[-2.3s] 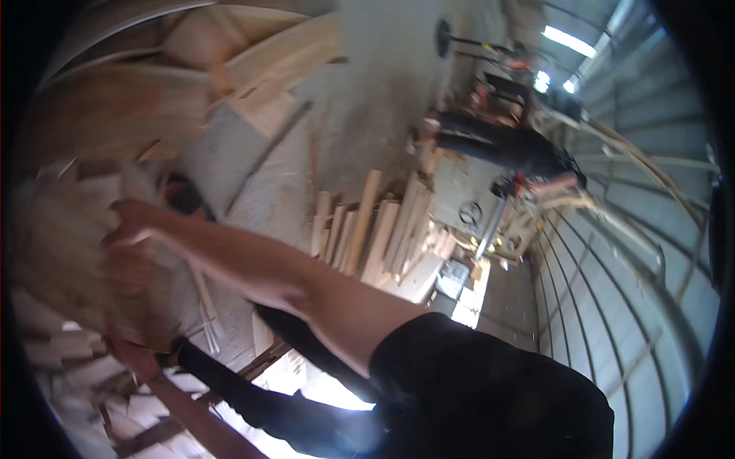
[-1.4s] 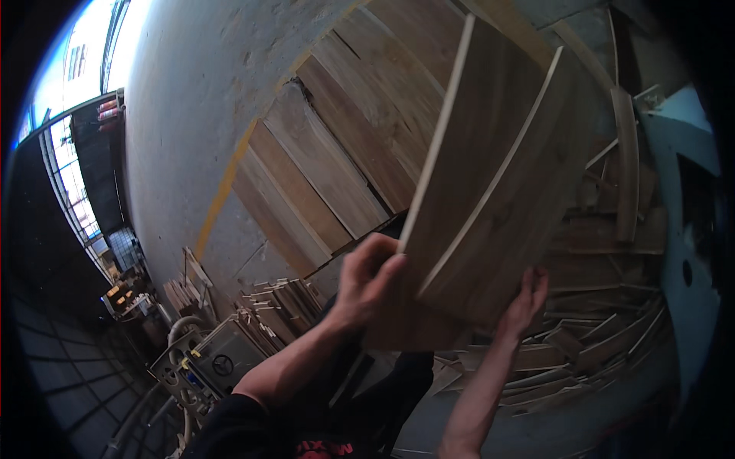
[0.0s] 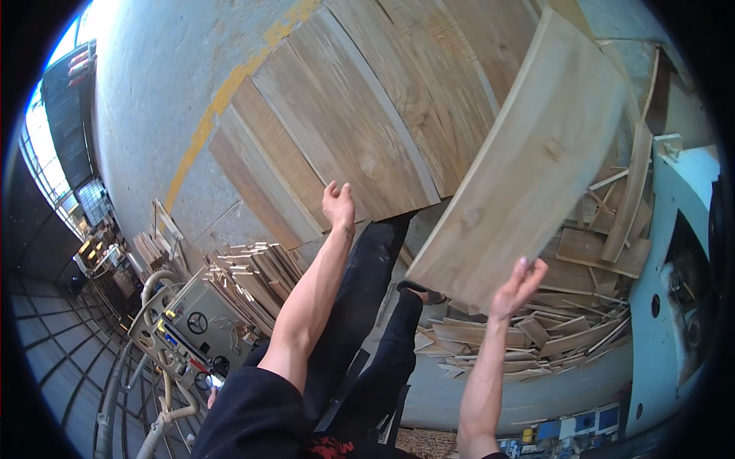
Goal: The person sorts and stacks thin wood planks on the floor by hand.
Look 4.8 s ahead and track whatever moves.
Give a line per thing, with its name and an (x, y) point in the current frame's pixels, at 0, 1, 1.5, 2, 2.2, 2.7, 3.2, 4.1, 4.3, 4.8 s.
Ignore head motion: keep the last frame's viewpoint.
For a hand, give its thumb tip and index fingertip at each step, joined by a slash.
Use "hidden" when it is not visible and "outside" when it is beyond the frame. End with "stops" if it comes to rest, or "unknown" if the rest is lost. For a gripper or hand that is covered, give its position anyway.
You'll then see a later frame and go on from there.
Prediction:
wide grey-brown plank: (342, 126) (364, 126) stops
wide pale plank: (528, 166) (310, 157) hidden hidden hidden hidden hidden (303, 154) stops
striped brown plank: hidden hidden hidden hidden hidden (472, 318) (471, 328) (240, 225) (248, 215) (247, 192)
orange-brown plank with pale edge: hidden hidden hidden hidden hidden hidden (440, 357) (447, 330) (439, 292) (338, 203)
left hand: (345, 185)/(334, 185) (301, 197)/(309, 204) (276, 235)/(261, 216) (524, 250)/(531, 241) (501, 281)/(502, 276) (482, 286)/(492, 282) (462, 310)/(470, 303) (226, 236)/(240, 239) (244, 230)/(257, 232) (268, 211)/(279, 215)
right hand: (525, 261)/(525, 258) (470, 258)/(472, 252) (427, 291)/(424, 290) (466, 287)/(463, 281) (459, 318)/(457, 314) (457, 340)/(456, 344) (446, 356)/(440, 350) (462, 370)/(464, 371) (465, 356)/(467, 354) (423, 314)/(434, 295)

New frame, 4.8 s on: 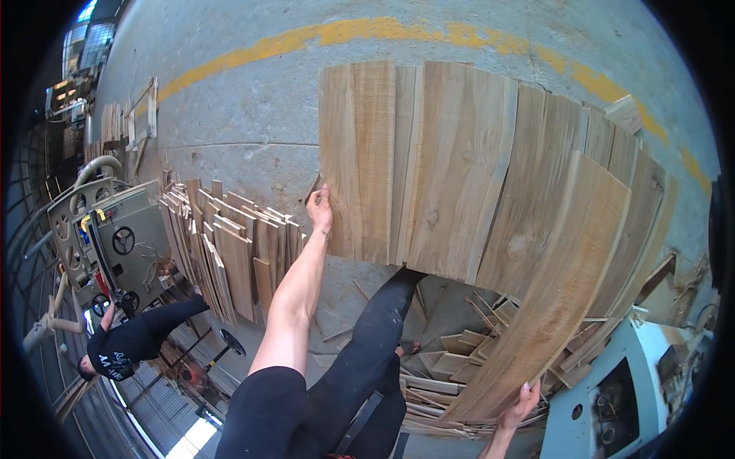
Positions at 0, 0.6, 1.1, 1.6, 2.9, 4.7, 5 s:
striped brown plank: (358, 163) (373, 151) (387, 140) (387, 140) hidden hidden hidden
orange-brown plank with pale edge: (551, 293) (356, 176) (352, 163) (362, 157) (346, 157) stops
narrow plank: hidden hidden hidden hidden hidden (383, 384) (456, 420)
smooth brown plank with pale edge: hidden hidden hidden hidden (510, 380) (497, 338) (482, 318)
left hand: (325, 187)/(328, 196) (318, 183)/(331, 189) (330, 177)/(333, 183) (332, 170)/(325, 170) (482, 350)/(487, 342) (480, 339)/(478, 325) (450, 341)/(448, 337)
right hand: (528, 386)/(527, 371) (378, 243)/(389, 244) (360, 239)/(380, 220) (375, 225)/(387, 214) (441, 347)/(439, 341) (353, 417)/(353, 408) (372, 424)/(383, 419)

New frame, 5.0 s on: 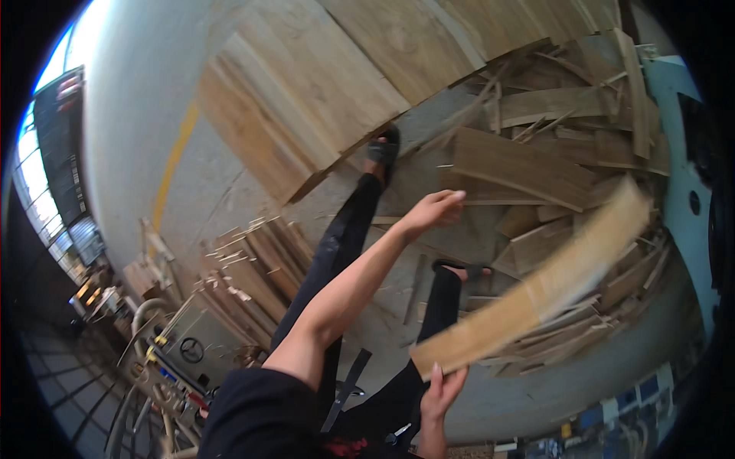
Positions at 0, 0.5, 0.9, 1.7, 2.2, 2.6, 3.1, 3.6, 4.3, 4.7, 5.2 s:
narrow plank: (546, 287) (271, 113) (285, 97) (251, 118) (261, 107) (266, 86) (267, 79) (259, 105) stops
left hand: (451, 191)/(456, 196) (260, 125)/(281, 123) (263, 117)/(254, 118) (251, 136)/(233, 113) (237, 93)/(247, 103) (293, 100)/(253, 107) (291, 105)/(258, 97) (147, 109)/(191, 47) (663, 259)/(675, 211) (632, 249)/(640, 196) (508, 166)/(514, 142)
right hand: (435, 366)/(450, 351) (335, 211)/(341, 212) (340, 171)/(344, 171) (336, 191)/(345, 192) (368, 222)/(376, 189) (346, 165)/(350, 173) (331, 152)/(344, 165) (370, 108)/(380, 160) (678, 348)/(685, 375) (614, 338)/(654, 340) unknown

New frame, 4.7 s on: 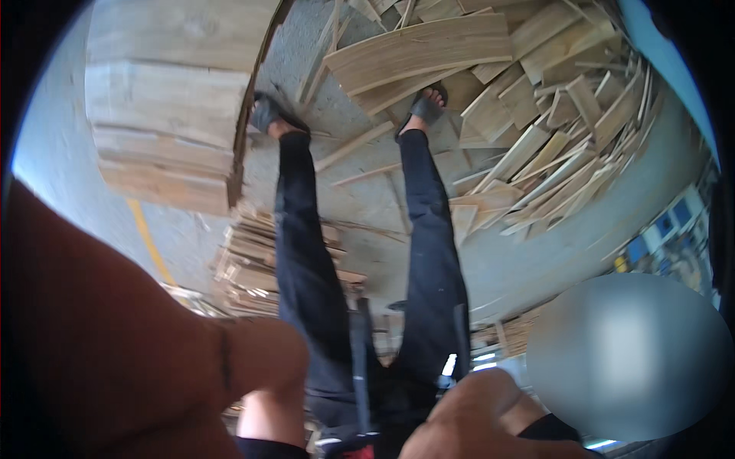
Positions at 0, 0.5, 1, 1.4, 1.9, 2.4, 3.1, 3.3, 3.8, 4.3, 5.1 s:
smooth brown plank with pale edge: (419, 52) (419, 52) (419, 52) (419, 52) (419, 52) (419, 52) (419, 52) (421, 51) (432, 90) (196, 181) (198, 160)
dark-grained plank with pale edge: (396, 92) (396, 92) (396, 92) (396, 92) (396, 92) (396, 92) (396, 92) (396, 92) (426, 172) (180, 174) (116, 172)
left hand: (415, 316)/(476, 128) (325, 116)/(334, 69) (169, 267)/(161, 234) (388, 281)/(351, 269) (378, 310)/(346, 298) (365, 347)/(347, 335) (340, 105)/(322, 95) (368, 53)/(353, 37) (367, 118)/(359, 129) (229, 262)/(244, 259) (238, 226)/(255, 220)

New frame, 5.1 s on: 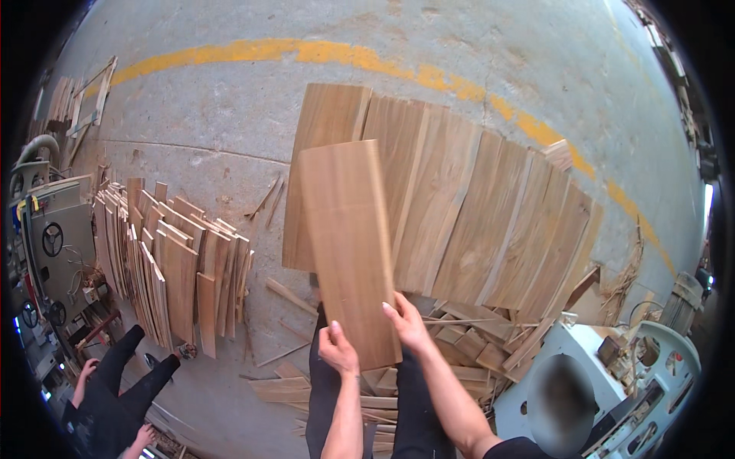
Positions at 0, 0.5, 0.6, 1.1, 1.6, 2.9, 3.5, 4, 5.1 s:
smooth brown plank with pale edge: (350, 250) (426, 204) (420, 202) (428, 200) (429, 200) (420, 201) stops
pale knotty plank: hidden hidden hidden hidden hidden (405, 383) (405, 383) (421, 391) (399, 199)
wide brown plank with a knot: hidden hidden hidden hidden hidden (419, 397) (395, 383) (406, 398) (498, 333)
left hand: (326, 326)/(331, 334) (386, 293)/(378, 305) (365, 289)/(364, 300) (354, 272)/(365, 282) (347, 274)/(350, 291) (382, 341)/(385, 317) (394, 367)/(392, 356) (405, 386)/(398, 379) (370, 285)/(360, 255)
right hand: (381, 302)/(386, 287) (449, 243)/(458, 234) (437, 248)/(450, 236) (429, 253)/(455, 243) (427, 256)/(447, 246) (422, 304)/(428, 298) (393, 385)/(385, 391) (400, 398)/(396, 394) (493, 375)/(487, 371)

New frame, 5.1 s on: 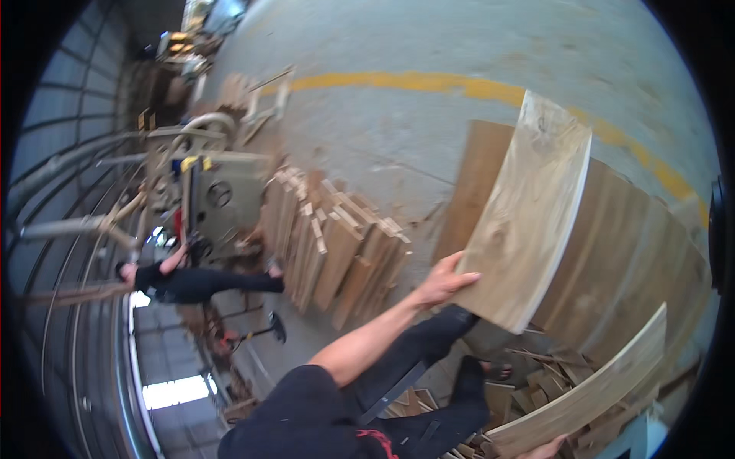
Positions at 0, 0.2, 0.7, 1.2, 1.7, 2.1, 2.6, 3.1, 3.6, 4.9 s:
orange-brown plank with pale edge: (471, 178) (471, 178) (471, 178) (471, 178) (471, 178) (471, 178) (479, 193) (468, 189) (507, 215) hidden
pale knotty plank: (528, 218) (499, 194) (490, 246) (553, 256) (655, 310) (650, 290) (650, 296) (650, 296) (650, 296) hidden
wide brown plank with a knot: (591, 390) (621, 315) (622, 260) (618, 264) (618, 264) (618, 264) (618, 264) (610, 254) (596, 266) hidden
left hand: (488, 282)/(490, 259) (472, 263)/(472, 249) (465, 320)/(462, 306) (509, 341)/(506, 326) (572, 374)/(576, 353) (477, 313)/(477, 298) (459, 162)/(443, 161) (472, 140)/(462, 141) (527, 265)/(532, 236) (470, 455)/(482, 449)
right hand: (564, 433)/(563, 430) (616, 378)/(619, 372) (624, 314)/(618, 328) (599, 333)/(613, 323) (659, 351)/(656, 352) (652, 329)/(660, 327) (591, 370)/(581, 378) (565, 327)/(553, 324) (555, 307)/(545, 303) outside

